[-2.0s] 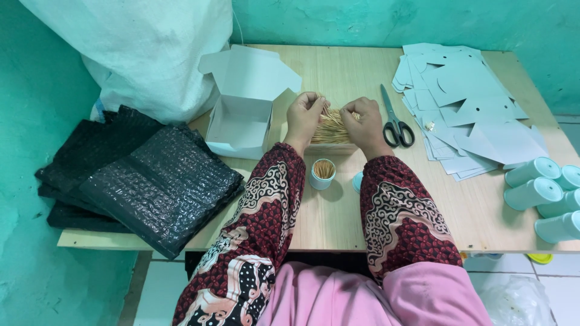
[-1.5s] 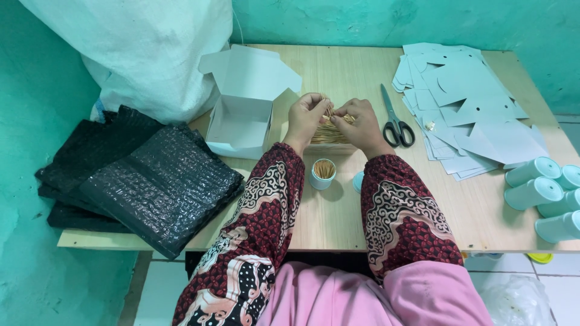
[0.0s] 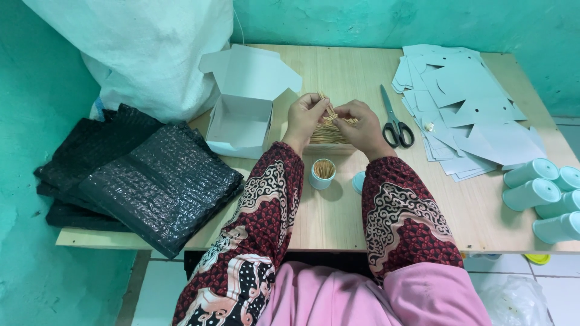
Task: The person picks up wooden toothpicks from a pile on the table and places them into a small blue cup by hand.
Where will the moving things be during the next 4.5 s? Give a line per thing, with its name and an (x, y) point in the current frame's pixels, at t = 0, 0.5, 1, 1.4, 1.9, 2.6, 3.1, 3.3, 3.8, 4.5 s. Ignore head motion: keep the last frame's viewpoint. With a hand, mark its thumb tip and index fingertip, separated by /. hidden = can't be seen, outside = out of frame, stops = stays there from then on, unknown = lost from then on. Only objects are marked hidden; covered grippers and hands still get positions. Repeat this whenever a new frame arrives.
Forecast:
small bunch of wooden toothpicks: (328, 107) (329, 108) (330, 109) (335, 108) (338, 115) (333, 147) (325, 163) (326, 166) (325, 169) (322, 171)
left hand: (328, 100)/(328, 101) (330, 101)/(330, 102) (330, 101)/(329, 103) (334, 106)/(333, 109) (342, 122)/(343, 120) (335, 152)/(339, 148) (318, 165)/(322, 164) (319, 169)/(326, 166) (314, 170)/(323, 168) (311, 168)/(323, 164)
right hand: (334, 121)/(333, 110) (334, 121)/(334, 112) (336, 118)/(334, 113) (340, 111)/(339, 103) (341, 113)/(339, 111) (334, 145)/(334, 144) (327, 161)/(327, 159) (327, 161)/(327, 159) (327, 166)/(326, 164) (331, 165)/(324, 158)

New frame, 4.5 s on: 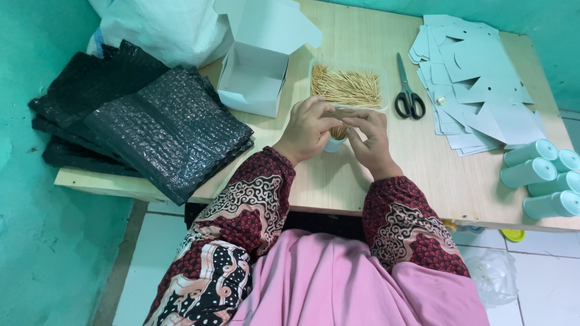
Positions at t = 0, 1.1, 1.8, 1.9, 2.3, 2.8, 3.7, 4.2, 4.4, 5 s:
left hand: (326, 128)/(338, 125) (332, 110)/(345, 108) (342, 78)/(351, 77) (346, 74)/(353, 74) (340, 63)/(348, 55) (350, 69)/(356, 66) (345, 57)/(347, 60) (351, 62)/(351, 63) (345, 58)/(347, 62) (345, 52)/(346, 55)
right hand: (347, 127)/(342, 118) (364, 105)/(354, 102) (350, 94)/(352, 86) (349, 93)/(352, 89) (356, 83)/(354, 89) (354, 75)/(353, 76) (350, 76)/(351, 65) (352, 77)/(351, 79) (347, 80)/(351, 70) (347, 83)/(349, 74)

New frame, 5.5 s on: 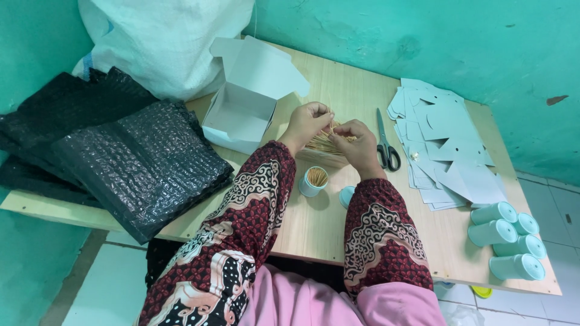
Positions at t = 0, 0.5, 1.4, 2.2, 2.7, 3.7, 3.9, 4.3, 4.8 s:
small bunch of wooden toothpicks: (331, 123) (333, 124) (332, 119) (329, 115) (330, 114) (341, 130) (342, 130) (340, 131) (345, 129)
left hand: (333, 115)/(332, 117) (336, 122)/(336, 122) (332, 123)/(335, 122) (329, 120)/(331, 119) (329, 118)/(330, 118) (336, 134)/(342, 133) (336, 135)/(341, 132) (338, 136)/(341, 134) (341, 136)/(346, 133)
right hand: (329, 138)/(334, 131) (331, 135)/(337, 131) (332, 140)/(343, 107) (334, 138)/(332, 136) (342, 129)/(339, 125) (347, 127)/(347, 125) stops

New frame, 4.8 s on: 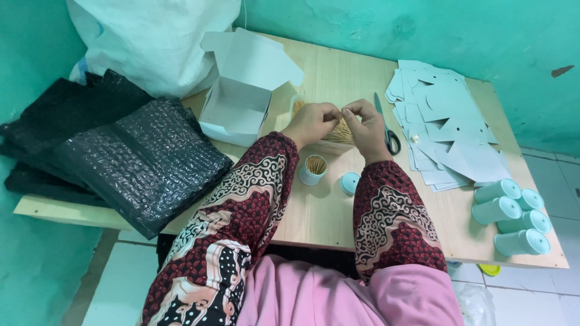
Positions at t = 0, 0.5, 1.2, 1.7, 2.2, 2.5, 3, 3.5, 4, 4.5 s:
small bunch of wooden toothpicks: (341, 114) (333, 142) (317, 168) (313, 169) (317, 169) (317, 170) hidden hidden hidden hidden
left hand: (337, 122)/(343, 118) (310, 150)/(330, 146) (298, 167)/(316, 167) (297, 165)/(315, 163) (299, 166)/(317, 166) (300, 165)/(316, 167) (316, 121)/(333, 121) (315, 117)/(328, 110) (313, 109)/(326, 99) (310, 95)/(313, 81)
right hand: (343, 111)/(342, 111) (336, 140)/(336, 141) (319, 166)/(320, 163) (318, 171)/(316, 167) (328, 169)/(319, 161) (327, 169)/(318, 164) (334, 132)/(328, 127) (324, 130)/(325, 125) (325, 125)/(326, 123) (331, 112)/(330, 113)

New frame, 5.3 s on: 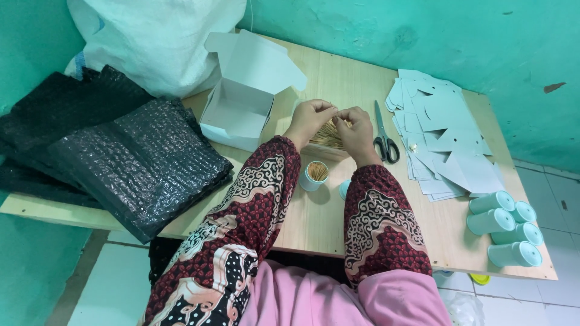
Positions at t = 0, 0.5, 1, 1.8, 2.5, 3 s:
left hand: (337, 110)/(339, 110) (332, 103)/(335, 108) (331, 103)/(333, 107) (337, 108)/(341, 112) (333, 102)/(334, 109) (329, 98)/(328, 106)

